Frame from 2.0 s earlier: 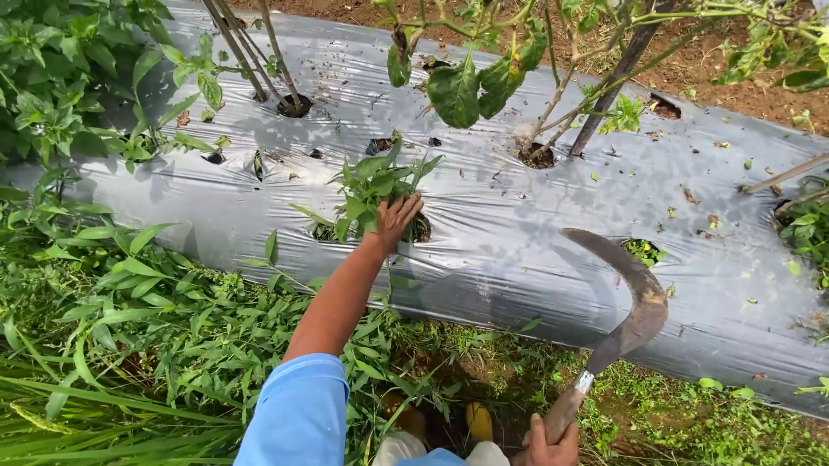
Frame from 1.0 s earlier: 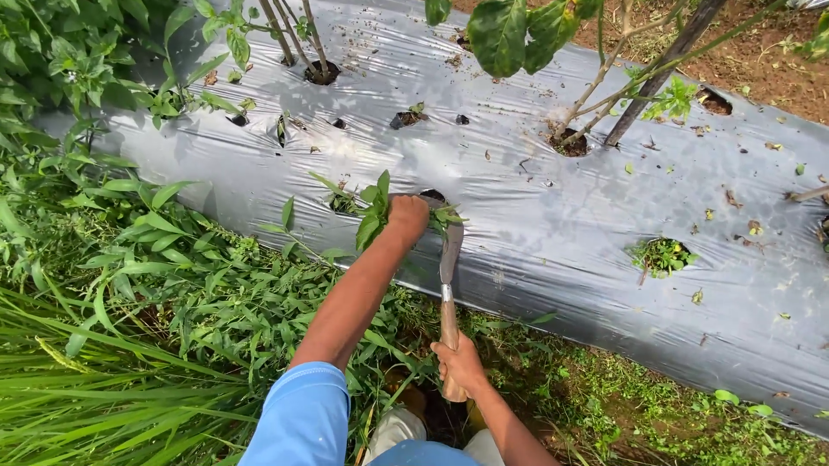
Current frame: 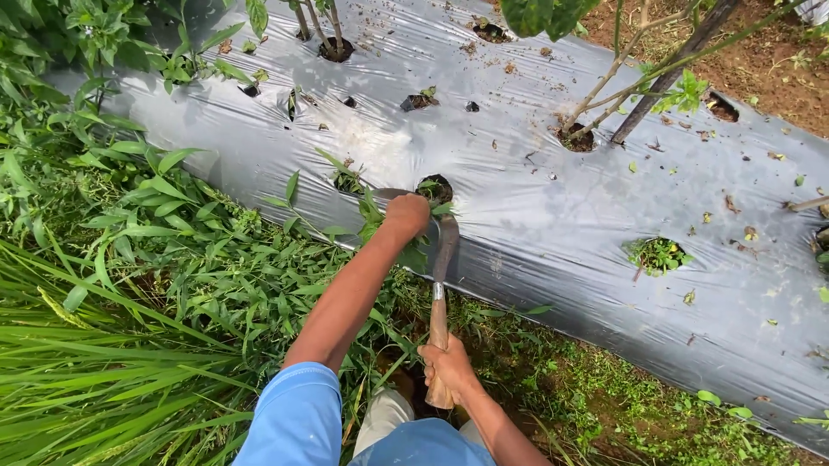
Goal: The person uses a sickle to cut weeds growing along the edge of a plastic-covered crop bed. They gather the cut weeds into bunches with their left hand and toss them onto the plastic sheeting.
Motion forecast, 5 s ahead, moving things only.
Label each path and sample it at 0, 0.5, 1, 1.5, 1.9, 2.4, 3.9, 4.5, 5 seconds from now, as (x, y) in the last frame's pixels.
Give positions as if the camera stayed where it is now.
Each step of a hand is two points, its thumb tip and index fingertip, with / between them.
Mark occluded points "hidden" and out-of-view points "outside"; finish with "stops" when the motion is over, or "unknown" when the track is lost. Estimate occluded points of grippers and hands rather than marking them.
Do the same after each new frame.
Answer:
sickle with wooden handle: (443, 264) (451, 268) (499, 281) (486, 273) (438, 263) (391, 287) (392, 280) (413, 285) (425, 302)
small bunch of leafy weeds: (395, 223) (414, 220) (391, 202) (365, 335) hidden hidden hidden hidden hidden
large bundle of grassy weeds with roots: (227, 265) (227, 265) (227, 265) (227, 265) (227, 265) (227, 265) (244, 321) (266, 325) (238, 333)
left hand: (414, 221)/(418, 220) (422, 208)/(412, 211) (405, 196)/(394, 198) (386, 359)/(391, 346) (409, 333)/(402, 321) (378, 305)/(363, 285) (353, 291)/(335, 263) (362, 314)/(356, 295) (343, 308)/(342, 300)
right hand: (420, 349)/(429, 347) (438, 355)/(445, 349) (466, 374)/(475, 373) (496, 361)/(506, 348) (462, 327)/(474, 321) (430, 325)/(430, 303) (427, 332)/(428, 320) (448, 340)/(449, 328) (461, 351)/(460, 335)

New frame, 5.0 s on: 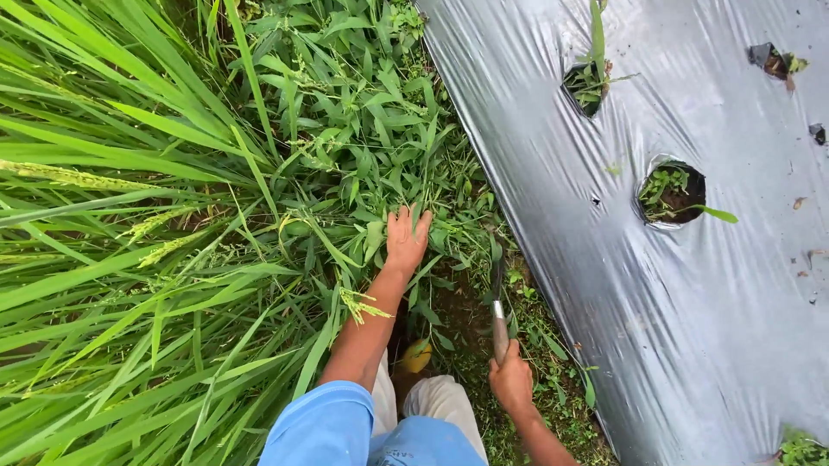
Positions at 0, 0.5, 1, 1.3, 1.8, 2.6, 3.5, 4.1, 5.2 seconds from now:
sickle with wooden handle: (497, 285) (504, 289) (522, 302) (572, 324) (585, 320) (599, 306) (582, 263) (506, 301) (496, 249)
large bundle of grassy weeds with roots: (391, 194) (398, 198) (412, 193) (440, 172) (446, 200) (433, 209) (418, 217) (410, 216) (373, 206)
left hand: (425, 224)/(424, 211) (415, 218)/(397, 213) (449, 227)/(432, 196) (477, 208)/(480, 143) (480, 242)/(489, 212) (434, 252)/(451, 247) (415, 269)/(421, 269) (412, 265)/(419, 265) (393, 259)/(406, 257)
right hand: (496, 363)/(507, 348) (498, 368)/(509, 359) (499, 382)/(513, 377) (508, 387)/(522, 390) (507, 371)/(521, 374) (515, 365)/(528, 368) (516, 334)/(529, 339) (501, 379)/(511, 376) (497, 329)/(512, 320)

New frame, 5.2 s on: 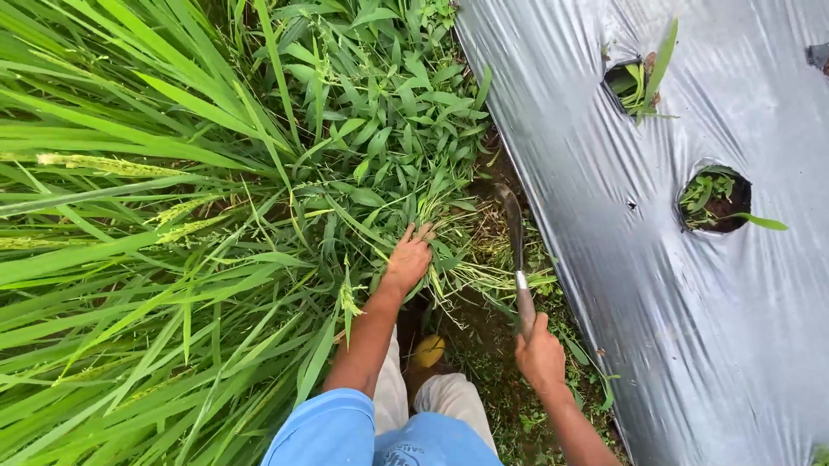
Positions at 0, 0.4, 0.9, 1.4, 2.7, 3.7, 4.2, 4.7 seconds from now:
sickle with wooden handle: (518, 252) (522, 228) (528, 186) (508, 207) (498, 170) (507, 214) (527, 247) (496, 264)
large bundle of grassy weeds with roots: (402, 214) (403, 212) (407, 210) (401, 212) (407, 218) (393, 218) (390, 213) (382, 218)
left hand: (412, 259)/(425, 257) (436, 256)/(440, 251) (435, 260)/(436, 256) (446, 267)/(451, 259) (416, 242)/(435, 228) (411, 248)/(419, 233) (411, 261)/(417, 261) (392, 253)/(396, 251)
right hand: (516, 334)/(532, 326) (519, 316)/(538, 296) (519, 276)/(542, 263) (509, 289)/(525, 275) (497, 259)/(513, 246) (514, 301)/(520, 292) (516, 334)/(528, 327) (504, 341)/(515, 331)

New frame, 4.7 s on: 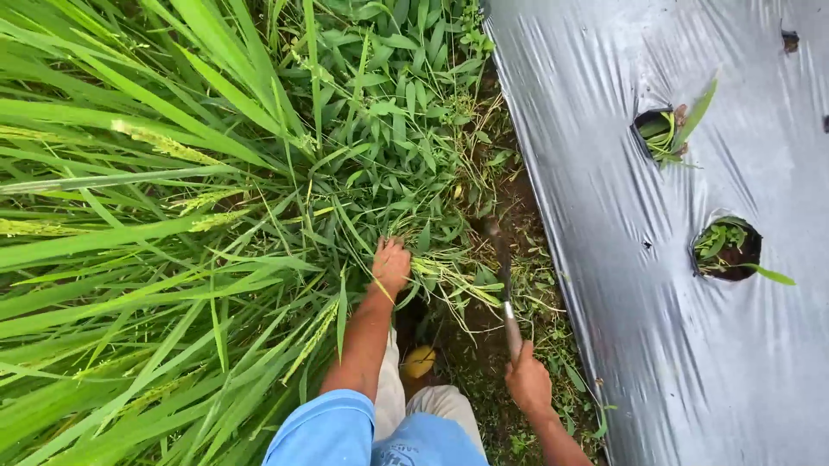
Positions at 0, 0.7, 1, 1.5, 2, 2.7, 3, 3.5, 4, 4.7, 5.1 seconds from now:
sickle with wooden handle: (505, 285) (490, 156) (464, 126) (437, 155) (483, 144) (491, 264) (506, 268) (509, 212) (453, 190) (443, 124) (412, 141)
large bundle of grassy weeds with roots: (395, 227) (405, 217) (405, 221) (387, 205) (384, 159) (383, 207) (375, 218) (367, 211) (363, 212) (366, 228) (373, 237)
left hand: (402, 263)/(405, 261) (427, 268)/(425, 259) (428, 268)/(427, 256) (415, 246)/(422, 231) (404, 193)/(411, 160) (396, 265)/(405, 247) (385, 265)/(394, 255) (380, 254)/(380, 256) (372, 255)/(374, 256) (380, 275)/(383, 274) (398, 285)/(400, 283)
right hand: (507, 362)/(518, 353) (474, 240)/(487, 231) (459, 218)/(473, 206) (456, 233)/(462, 222) (474, 243)/(491, 229) (507, 329)/(510, 293) (492, 345)/(505, 331) (483, 295)/(500, 282) (469, 256)/(479, 243) (446, 201)/(455, 189) (422, 213)/(427, 198)

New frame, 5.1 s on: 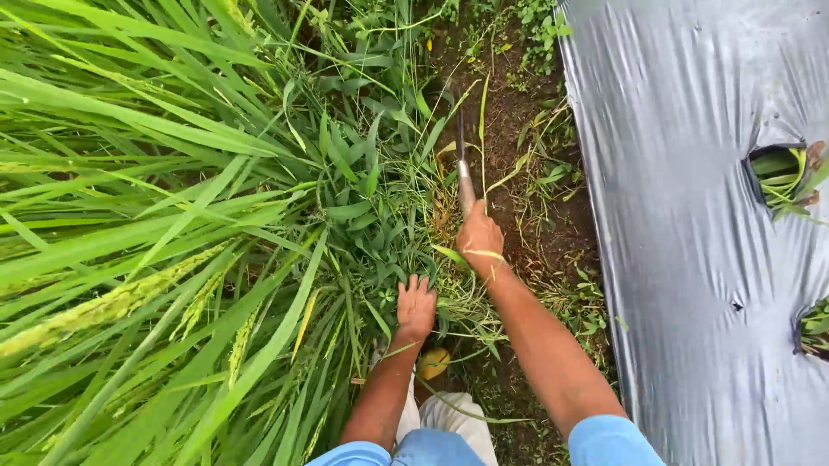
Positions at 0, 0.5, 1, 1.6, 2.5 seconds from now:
sickle with wooden handle: (461, 149) (468, 261) (496, 235) (525, 318) (489, 273)
large bundle of grassy weeds with roots: (402, 246) (402, 233) (403, 244) (417, 322) (412, 324)
left hand: (426, 303)/(428, 301) (421, 274)/(445, 233) (420, 270)/(424, 256) (442, 353)/(446, 345) (443, 355)/(445, 350)
right hand: (464, 234)/(471, 216) (486, 330)/(485, 313) (501, 328)/(507, 315) (529, 403)/(540, 389) (495, 343)/(501, 339)

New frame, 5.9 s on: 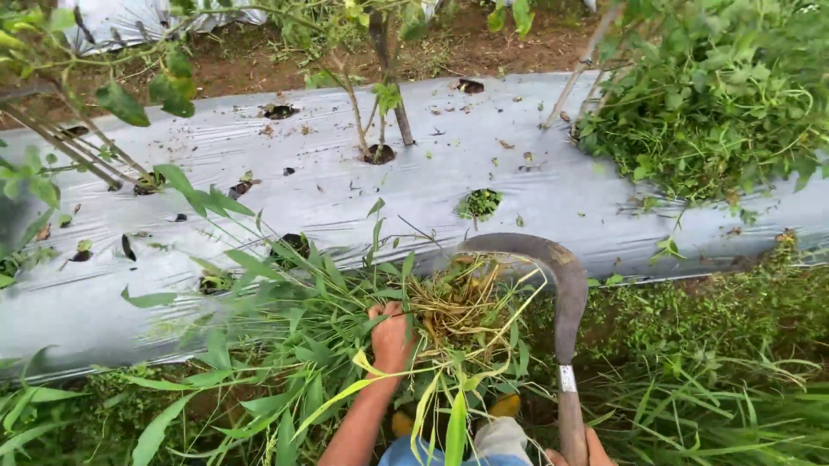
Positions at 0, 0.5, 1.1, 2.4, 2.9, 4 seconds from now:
sickle with wooden handle: (567, 324) (746, 318) outside outside (812, 152) (766, 216)
large bundle of grassy weeds with roots: (369, 317) (600, 220) outside (681, 91) (719, 90) (748, 85)
left hand: (400, 333)/(407, 330) (628, 242)/(629, 246) outside (662, 98)/(687, 80) (708, 93)/(699, 80) (581, 262)/(580, 269)

